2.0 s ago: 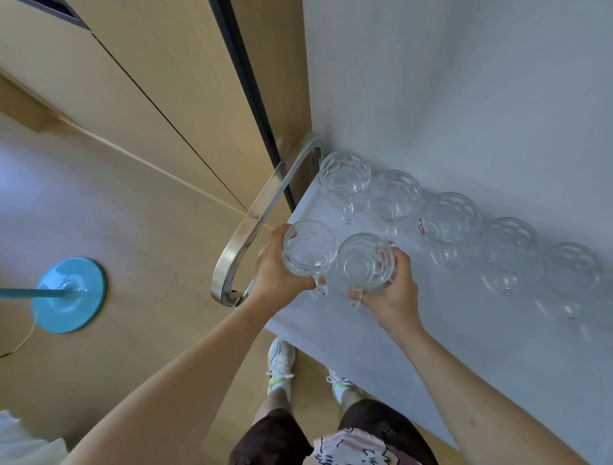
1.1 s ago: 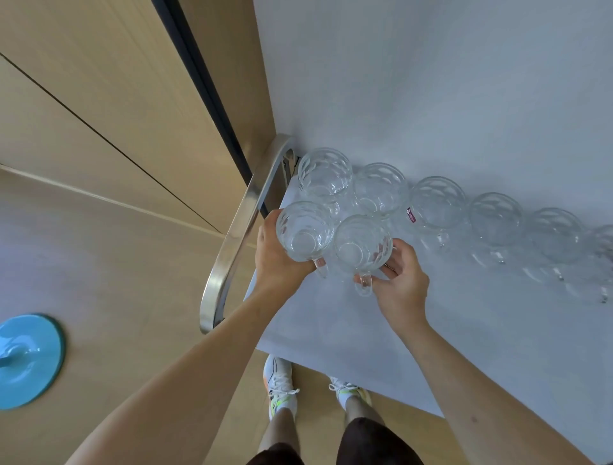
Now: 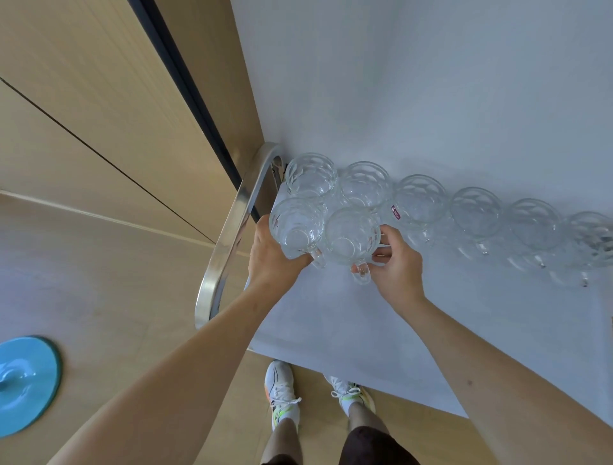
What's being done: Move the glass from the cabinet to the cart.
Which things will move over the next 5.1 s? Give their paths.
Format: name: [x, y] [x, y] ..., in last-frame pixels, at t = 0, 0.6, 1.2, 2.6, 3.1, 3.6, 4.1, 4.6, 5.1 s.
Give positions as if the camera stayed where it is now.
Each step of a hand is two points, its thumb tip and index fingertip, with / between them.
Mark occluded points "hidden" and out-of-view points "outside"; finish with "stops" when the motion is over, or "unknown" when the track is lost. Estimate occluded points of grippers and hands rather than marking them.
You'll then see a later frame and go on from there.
clear glass mug with handle: [297, 227] [310, 219] [310, 219] hidden hidden hidden hidden hidden hidden
left hand: [324, 252]/[290, 220] [305, 234]/[294, 181] [450, 187]/[457, 63] unknown
right hand: [353, 267]/[370, 232] [380, 244]/[384, 211] [453, 225]/[550, 130] unknown

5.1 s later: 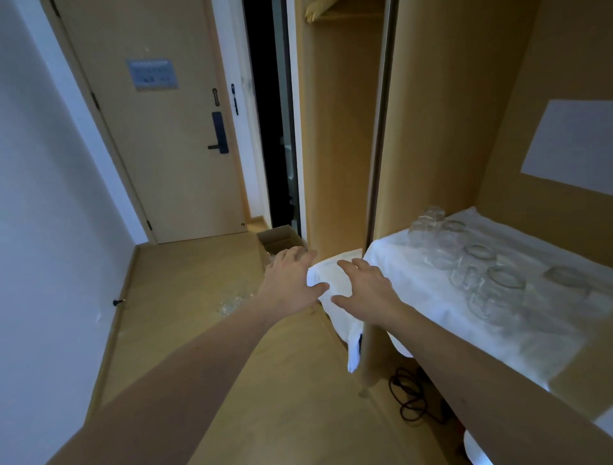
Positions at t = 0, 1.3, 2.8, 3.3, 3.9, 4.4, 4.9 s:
tall clear glass tumbler: [434, 218] [434, 218] [441, 218] [459, 190] [470, 155] [458, 153] [470, 175]
tall clear glass tumbler: [450, 240] [450, 240] [455, 229] [492, 206] [524, 175] [513, 190] [523, 234]
left hand: [327, 284]/[316, 253] [411, 250]/[421, 225] [438, 228]/[450, 216] [465, 201]/[468, 186] [468, 170]/[462, 157] [454, 178]/[454, 162] [462, 206]/[490, 176]
right hand: [330, 292]/[339, 259] [406, 261]/[433, 241] [442, 240]/[452, 219] [476, 215]/[503, 194] [498, 177]/[547, 189] [469, 194]/[518, 211] [465, 219]/[542, 244]

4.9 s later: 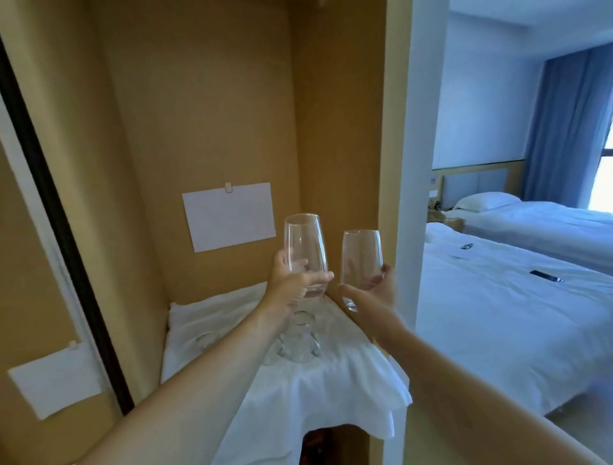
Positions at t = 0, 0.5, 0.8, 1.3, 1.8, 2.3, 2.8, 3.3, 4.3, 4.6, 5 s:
tall clear glass tumbler: [306, 254] [462, 257] [572, 261] outside outside outside outside outside outside outside outside
tall clear glass tumbler: [362, 268] [509, 276] outside outside outside outside outside outside outside outside outside
left hand: [334, 277]/[301, 249] [481, 260]/[435, 240] [586, 269]/[531, 245] outside outside outside outside outside outside outside outside
right hand: [333, 286]/[372, 267] [472, 284]/[513, 271] [575, 294]/outside outside outside outside outside outside outside outside outside

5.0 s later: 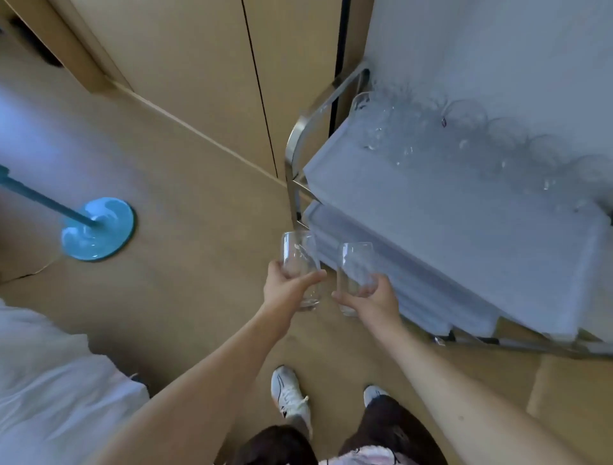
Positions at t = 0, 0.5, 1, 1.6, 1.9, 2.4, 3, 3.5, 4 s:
tall clear glass tumbler: [301, 269] [325, 260] [343, 253] [348, 256] [355, 251] [369, 251] [417, 258] [439, 248] [441, 249]
tall clear glass tumbler: [355, 277] [367, 291] [374, 284] [379, 275] [388, 266] [402, 263] [449, 274] [479, 254] [495, 231]
left hand: [327, 274]/[299, 264] [344, 276]/[317, 256] [354, 267]/[333, 255] [356, 267]/[345, 250] [363, 259]/[357, 238] [378, 259]/[374, 233] [424, 270]/[425, 241] [444, 263]/[447, 233] [442, 263]/[449, 233]
right hand: [332, 293]/[363, 274] [343, 298]/[369, 286] [355, 286]/[374, 285] [362, 276]/[383, 271] [370, 270]/[391, 262] [380, 268]/[408, 258] [426, 274]/[458, 271] [455, 253]/[488, 253] [465, 232]/[502, 230]

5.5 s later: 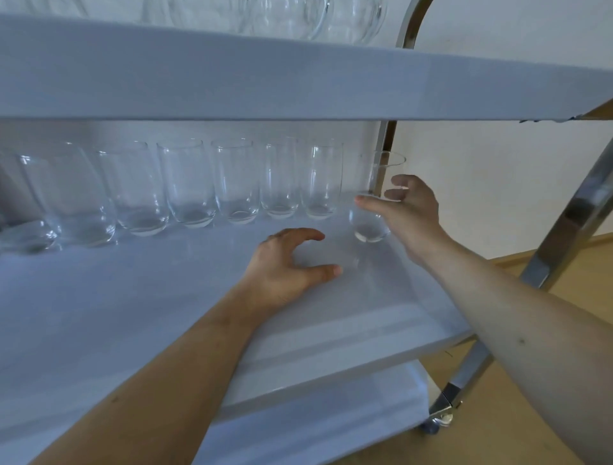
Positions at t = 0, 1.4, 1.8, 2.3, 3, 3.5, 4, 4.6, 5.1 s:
tall clear glass tumbler: [376, 197] [362, 171] [362, 182] hidden hidden hidden hidden hidden hidden
left hand: [341, 270]/[327, 235] [348, 293]/[338, 264] [345, 274]/[330, 260] [389, 312]/[345, 289] unknown
right hand: [356, 196]/[387, 181] [326, 211]/[342, 218] [342, 248]/[355, 232] [390, 324]/[410, 281] unknown

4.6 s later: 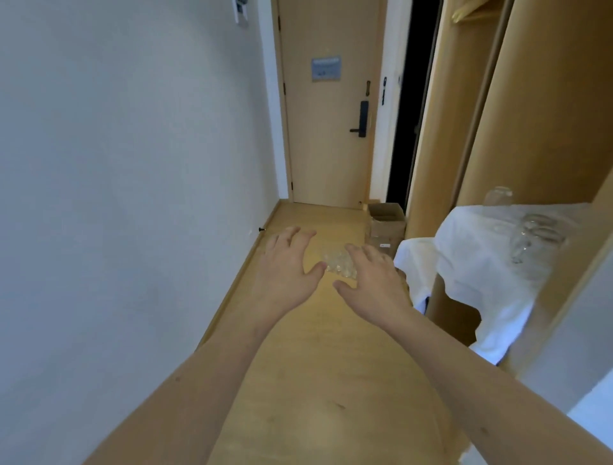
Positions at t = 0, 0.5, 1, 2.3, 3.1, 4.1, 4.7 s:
tall clear glass tumbler: [497, 203] [497, 203] [497, 203] [497, 203] [504, 203] [491, 124] [452, 155]
clear glass mug with handle: [532, 233] [532, 233] [532, 233] [532, 233] [526, 237] [507, 147] [366, 177]
left hand: [324, 262]/[313, 230] [334, 216]/[332, 194] [384, 204]/[385, 186] [496, 196]/[511, 181] [491, 208]/[518, 200] [477, 130]/[516, 120] [422, 147]/[498, 176]
right hand: [335, 279]/[348, 244] [342, 228]/[358, 206] [389, 212]/[407, 195] [504, 212]/[534, 203] [515, 235]/[536, 222] [476, 128]/[517, 146] [344, 148]/[393, 176]

